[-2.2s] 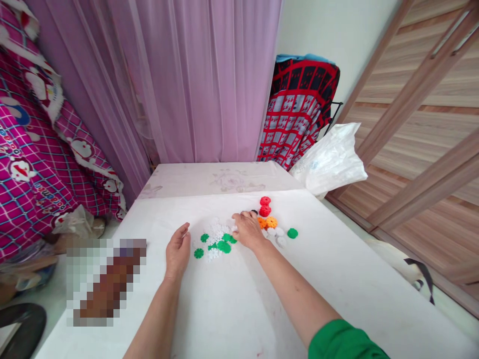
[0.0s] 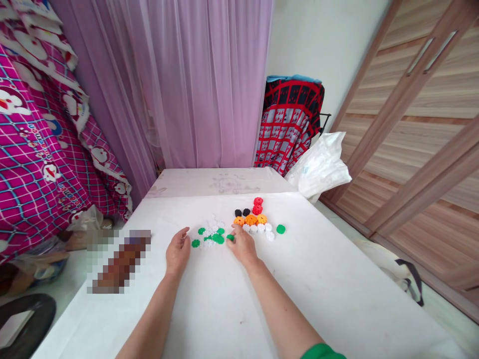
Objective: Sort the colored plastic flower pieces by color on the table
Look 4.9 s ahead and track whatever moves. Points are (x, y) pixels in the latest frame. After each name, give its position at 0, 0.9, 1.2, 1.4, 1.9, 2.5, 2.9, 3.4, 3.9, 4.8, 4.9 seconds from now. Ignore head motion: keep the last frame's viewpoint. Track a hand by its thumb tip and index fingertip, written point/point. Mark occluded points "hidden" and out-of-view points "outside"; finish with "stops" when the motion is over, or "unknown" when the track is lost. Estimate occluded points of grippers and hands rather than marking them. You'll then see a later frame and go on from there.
green plastic flower piece: (231, 237) (281, 228) (281, 228) (281, 229) (281, 229) (281, 229) hidden hidden hidden hidden hidden
green plastic flower piece: (220, 240) (220, 240) (220, 240) (220, 240) (221, 240) (258, 237) (282, 225) stops
right hand: (231, 240)/(229, 228) (281, 226)/(286, 216) (274, 231)/(272, 225) (243, 239)/(239, 238) (222, 244)/(222, 237) (261, 240)/(259, 237) (285, 228)/(283, 225) (282, 229)/(281, 227) (242, 239)/(238, 240) (223, 236)/(221, 228) (224, 238)/(223, 230)

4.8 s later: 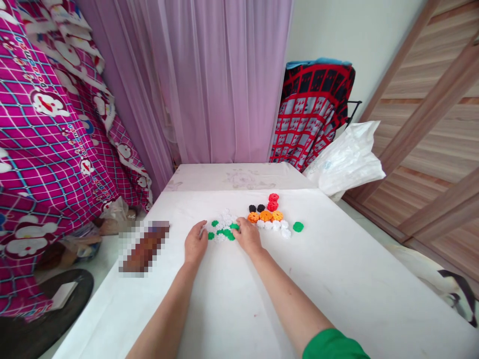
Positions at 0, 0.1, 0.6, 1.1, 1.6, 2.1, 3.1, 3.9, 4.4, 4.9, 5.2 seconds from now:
green plastic flower piece: (235, 227) (236, 229) (278, 226) (298, 224) (298, 226) (298, 226) hidden hidden hidden hidden hidden
green plastic flower piece: (231, 236) (231, 236) (231, 236) (231, 236) (231, 236) (233, 237) (302, 223) (298, 226) stops
left hand: (204, 231)/(206, 222) (204, 231)/(206, 222) (204, 230)/(206, 223) (204, 230)/(205, 223) (204, 231)/(206, 223) (204, 231)/(207, 223) (204, 231)/(206, 223) (217, 235)/(221, 228) (220, 247)/(224, 241) (219, 248)/(222, 242) (219, 247)/(221, 238)
right hand: (236, 230)/(235, 223) (237, 232)/(237, 224) (278, 230)/(284, 223) (297, 225)/(306, 216) (265, 231)/(263, 228) (235, 240)/(233, 234) (300, 225)/(303, 216) (228, 227)/(222, 222) (243, 240)/(238, 241) (240, 243)/(239, 242) (236, 243)/(234, 238)

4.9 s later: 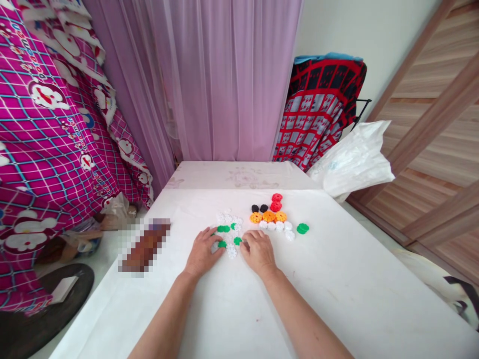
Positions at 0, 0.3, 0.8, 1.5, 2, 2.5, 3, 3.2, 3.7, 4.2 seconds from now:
green plastic flower piece: (238, 241) (238, 241) (298, 221) (304, 226) (304, 226) (304, 226) (304, 226) hidden hidden hidden
green plastic flower piece: (222, 244) (222, 244) (222, 244) (222, 244) (222, 244) (221, 243) (275, 222) (306, 223) (303, 226) (303, 226)
left hand: (221, 248)/(223, 241) (221, 247)/(223, 238) (221, 246)/(223, 238) (221, 246)/(223, 238) (218, 247)/(221, 238) (198, 234)/(202, 226) stops
right hand: (242, 243)/(241, 242) (238, 243)/(236, 238) (294, 223)/(301, 215) (314, 232)/(310, 228) (299, 236)/(292, 234) (223, 244)/(219, 241) (275, 225)/(275, 221) (305, 224)/(305, 222) (306, 225)/(304, 224) (245, 228)/(241, 228)

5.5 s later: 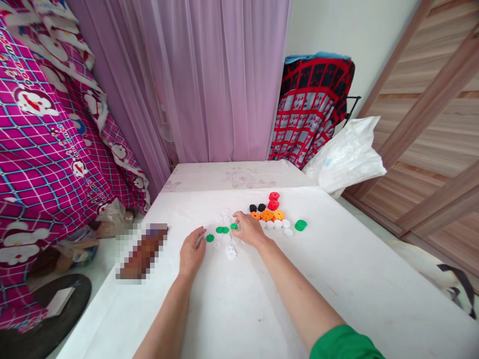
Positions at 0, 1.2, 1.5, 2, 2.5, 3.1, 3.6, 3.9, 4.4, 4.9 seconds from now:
green plastic flower piece: (234, 226) (287, 225) (302, 224) (302, 224) hidden hidden hidden hidden hidden hidden
green plastic flower piece: (225, 230) (225, 230) (225, 230) (228, 231) (292, 219) (302, 224) (302, 224) (302, 224) (302, 224) hidden
green plastic flower piece: (219, 229) (219, 229) (219, 229) (219, 229) (219, 229) (219, 229) (219, 229) (221, 230) (225, 230) (304, 219)
right hand: (237, 231)/(233, 218) (286, 222)/(282, 220) (233, 232)/(229, 228) (229, 233)/(228, 219) (290, 222)/(297, 207) (304, 223)/(309, 208) (238, 231)/(235, 229) (221, 231)/(221, 229) (226, 232)/(227, 222) (303, 221)/(306, 210)

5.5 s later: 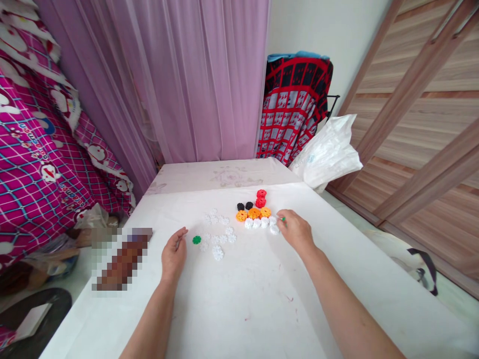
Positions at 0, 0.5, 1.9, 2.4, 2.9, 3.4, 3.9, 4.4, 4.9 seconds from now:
green plastic flower piece: (197, 239) (197, 240) (207, 241) (290, 212) (288, 218) stops
white plastic flower piece: hidden hidden hidden (218, 252) (218, 252) (218, 252) (218, 252) (218, 255) (240, 245)
left hand: (182, 238)/(186, 231) (177, 239)/(181, 231) (179, 238)/(182, 230) (182, 236)/(185, 230) (183, 237)/(185, 230) (184, 237)/(185, 230) (183, 238)/(186, 230) (196, 248)/(197, 239) (196, 249)/(198, 240)
right hand: (279, 220)/(275, 216) (199, 243)/(199, 239) (210, 244)/(207, 231) (290, 214)/(293, 202) (289, 217)/(290, 207) (295, 227)/(289, 226) (270, 242)/(263, 241) (217, 262)/(222, 253) (242, 249)/(242, 246)

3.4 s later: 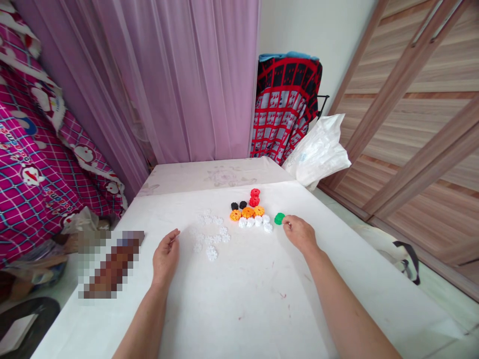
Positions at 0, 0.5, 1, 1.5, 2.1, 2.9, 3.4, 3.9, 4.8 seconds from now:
white plastic flower piece: (212, 253) (212, 253) (212, 256) (234, 245) (270, 227) (268, 227) (268, 227) hidden hidden
white plastic flower piece: hidden hidden hidden (226, 239) (226, 239) (226, 239) (227, 238) (272, 226) (268, 228)
left hand: (177, 239)/(178, 232) (177, 240)/(179, 232) (190, 249)/(191, 240) stops
right hand: (288, 224)/(282, 224) (264, 240)/(257, 240) (211, 262)/(216, 254) (236, 249)/(237, 246) (269, 228)/(271, 225) (251, 237)/(249, 237) (229, 243)/(227, 234) (270, 226)/(277, 216) (229, 236)/(222, 231)

